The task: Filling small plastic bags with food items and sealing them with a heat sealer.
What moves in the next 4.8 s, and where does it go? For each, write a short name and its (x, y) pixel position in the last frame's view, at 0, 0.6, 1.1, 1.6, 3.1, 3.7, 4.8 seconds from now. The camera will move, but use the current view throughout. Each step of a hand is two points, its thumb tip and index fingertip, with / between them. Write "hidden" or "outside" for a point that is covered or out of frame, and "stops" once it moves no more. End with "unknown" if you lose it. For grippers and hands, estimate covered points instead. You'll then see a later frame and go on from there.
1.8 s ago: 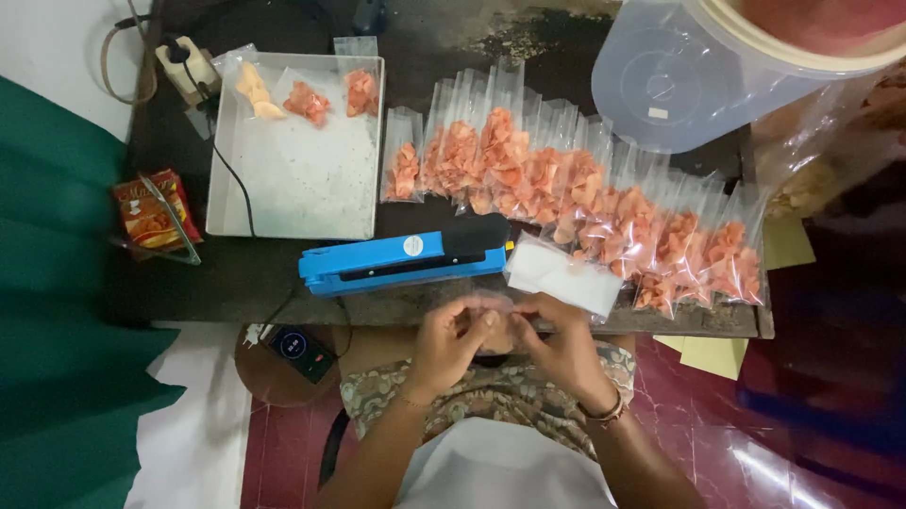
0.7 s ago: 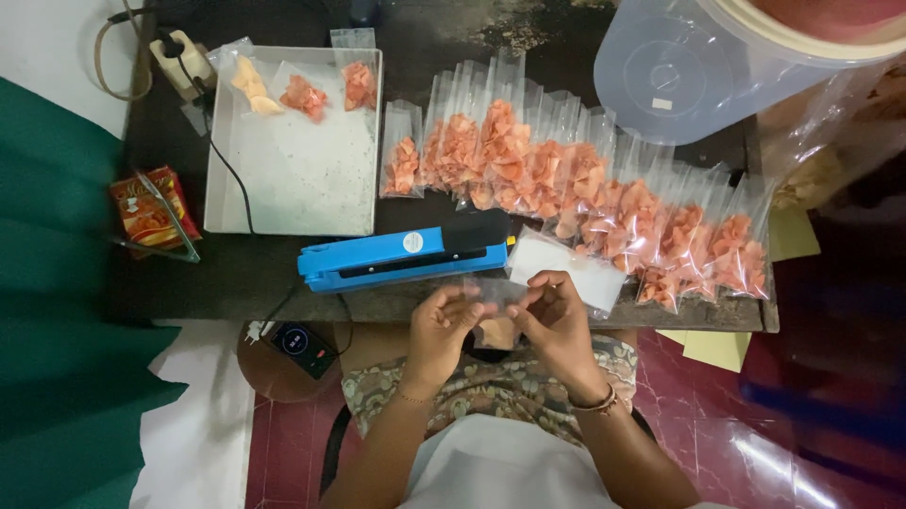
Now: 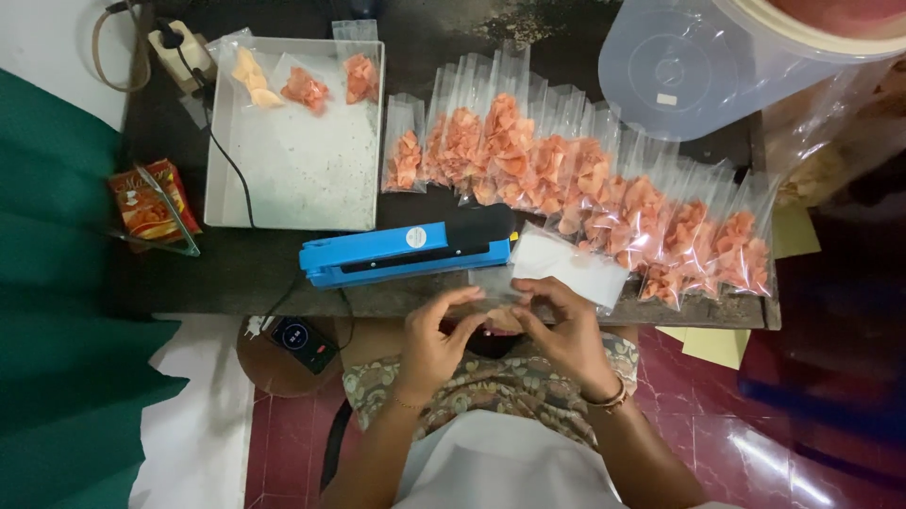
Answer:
small clear bag of pale yellow crackers: (498, 312) (489, 326) (471, 308) (462, 298) (455, 278) stops
left hand: (486, 308)/(479, 285) (465, 304)/(471, 289) (480, 302)/(467, 300) (469, 291)/(459, 288) (463, 259)/(452, 262) (459, 264)/(452, 265) (458, 282)/(448, 281)
right hand: (510, 310)/(515, 283) (508, 308)/(510, 289) (493, 287)/(501, 267) (484, 285)/(480, 290) (528, 260)/(496, 223) (529, 265)/(500, 228) (513, 265)/(498, 234)

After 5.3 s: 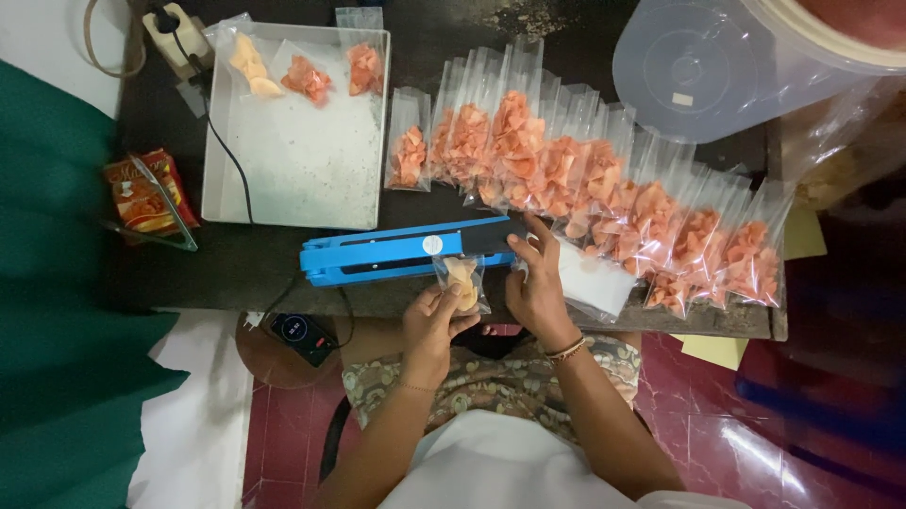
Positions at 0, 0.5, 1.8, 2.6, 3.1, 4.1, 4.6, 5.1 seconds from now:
left hand: (461, 283)/(457, 282) (462, 277)/(459, 274) (458, 272)/(449, 283) (461, 277)/(449, 285) (461, 276)/(451, 280) (479, 290)/(472, 292) (468, 285)/(469, 281) (458, 284)/(472, 289)
right hand: (523, 267)/(507, 235) (532, 274)/(509, 236) (516, 262)/(511, 226) (516, 270)/(511, 235) (522, 263)/(512, 232) (533, 270)/(515, 230) (548, 274)/(575, 239) (515, 285)/(506, 273)

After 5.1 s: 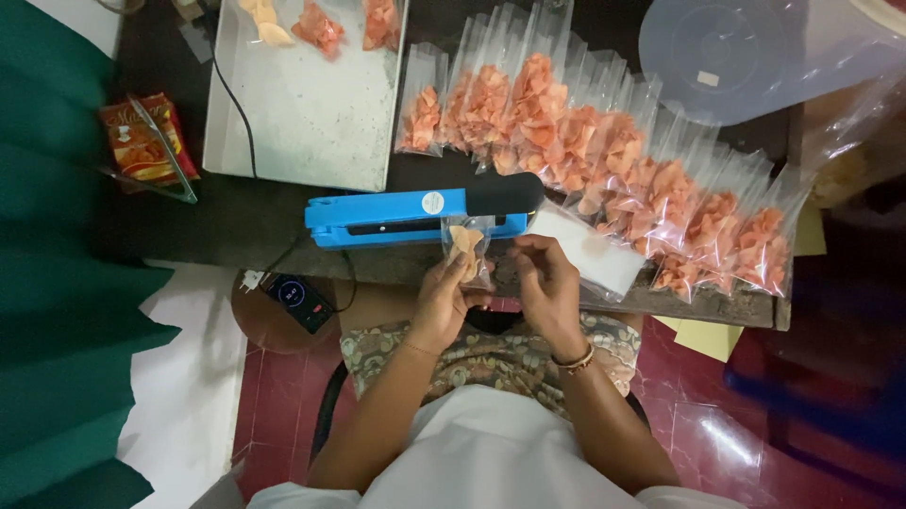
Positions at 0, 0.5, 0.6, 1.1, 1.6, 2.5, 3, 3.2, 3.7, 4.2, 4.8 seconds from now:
small clear bag of pale yellow crackers: (467, 247) (468, 244) (467, 244) (466, 244) (468, 249) (467, 247) (467, 244) (467, 245) (466, 245) (477, 262) (488, 275)
left hand: (467, 252)/(480, 258) (480, 250)/(477, 255) (479, 251)/(477, 256) (479, 247)/(476, 255) (479, 248)/(477, 253) (479, 251)/(480, 254) (475, 255)/(472, 257) (479, 256)/(474, 255) (475, 256)/(472, 255) (482, 272)/(476, 265) (475, 283)/(481, 252)
right hand: (526, 256)/(518, 243) (502, 217)/(506, 211) (499, 213)/(507, 206) (553, 216)/(558, 186) (542, 236)/(527, 198) (533, 234)/(527, 197) (547, 242)/(575, 208) (522, 233)/(523, 215) (495, 210)/(494, 188) (519, 240)/(513, 239) (513, 297)/(536, 249)

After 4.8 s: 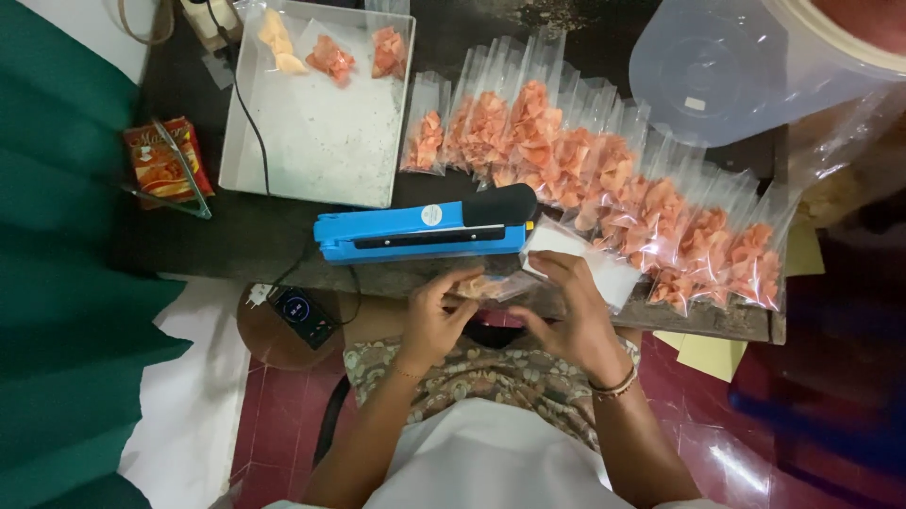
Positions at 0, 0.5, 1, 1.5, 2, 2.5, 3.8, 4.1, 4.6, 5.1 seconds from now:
small clear bag of pale yellow crackers: (488, 287) (489, 295) (484, 296) (414, 271) (299, 63) (315, 58) stops
small clear bag of orange crackers: (614, 165) (614, 165) (614, 165) (614, 165) (614, 165) (614, 165) (616, 176) (621, 201) (554, 286) (542, 286)
left hand: (476, 295)/(482, 265) (479, 299)/(483, 276) (479, 300)/(478, 282) (430, 297)/(409, 284) (315, 86)/(292, 82) (290, 48)/(277, 82) (452, 312)/(457, 305) (508, 326)/(512, 321) (576, 299)/(569, 260) (555, 312)/(549, 259)
right hand: (512, 307)/(533, 260) (509, 312)/(515, 273) (524, 306)/(517, 275) (521, 316)/(518, 294) (497, 332)/(488, 315) (542, 305)/(537, 310) (603, 171)/(622, 177) (612, 192)/(628, 200) (543, 319)/(589, 314) (562, 288)/(564, 282)

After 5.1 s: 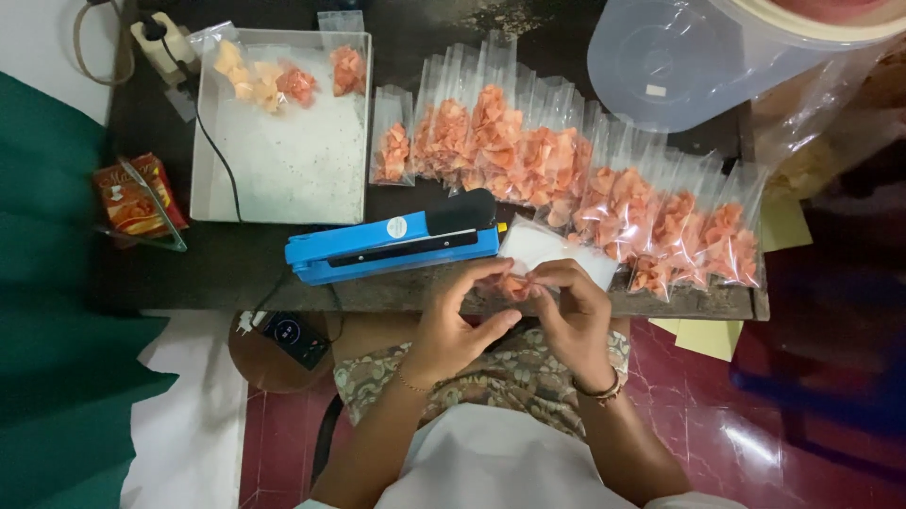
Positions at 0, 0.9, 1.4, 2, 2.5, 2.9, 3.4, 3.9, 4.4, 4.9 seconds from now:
small clear bag of orange crackers: (511, 286) (496, 289) (496, 291) (488, 304) (494, 292) (485, 290) (475, 298) (462, 290) (452, 283) (445, 277)
left hand: (521, 311)/(510, 259) (482, 279)/(483, 269) (485, 276)/(491, 274) (471, 282)/(464, 267) (474, 288)/(474, 269) (468, 286)/(469, 280) (475, 296)/(468, 284) (465, 274)/(466, 286) (455, 272)/(456, 274) (448, 274)/(440, 266)
right hand: (530, 286)/(532, 280) (524, 282)/(520, 274) (512, 286)/(511, 281) (525, 279)/(540, 276) (513, 293)/(514, 265) (505, 288)/(502, 280) (494, 275)/(501, 252) (477, 266)/(492, 245) (474, 272)/(474, 267) (467, 263)/(464, 262)

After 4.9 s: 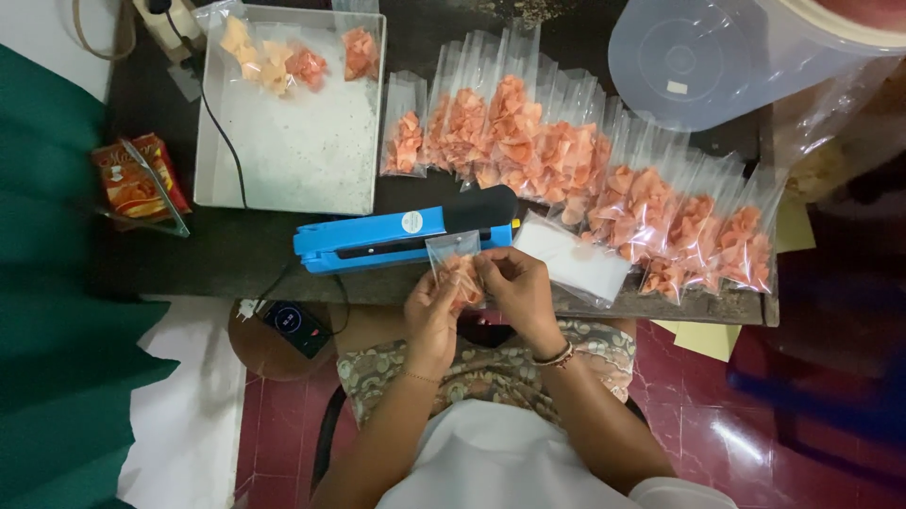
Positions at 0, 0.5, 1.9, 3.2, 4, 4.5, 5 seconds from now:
small clear bag of orange crackers: (457, 273) (439, 268) stops
left hand: (460, 270)/(452, 261) (438, 260)/(434, 262) (433, 264)/(428, 267) (434, 267)/(427, 265) (437, 277)/(428, 276) stops
right hand: (479, 260)/(476, 259) (505, 257)/(494, 253) (519, 261)/(506, 221) (515, 263)/(507, 222) stops

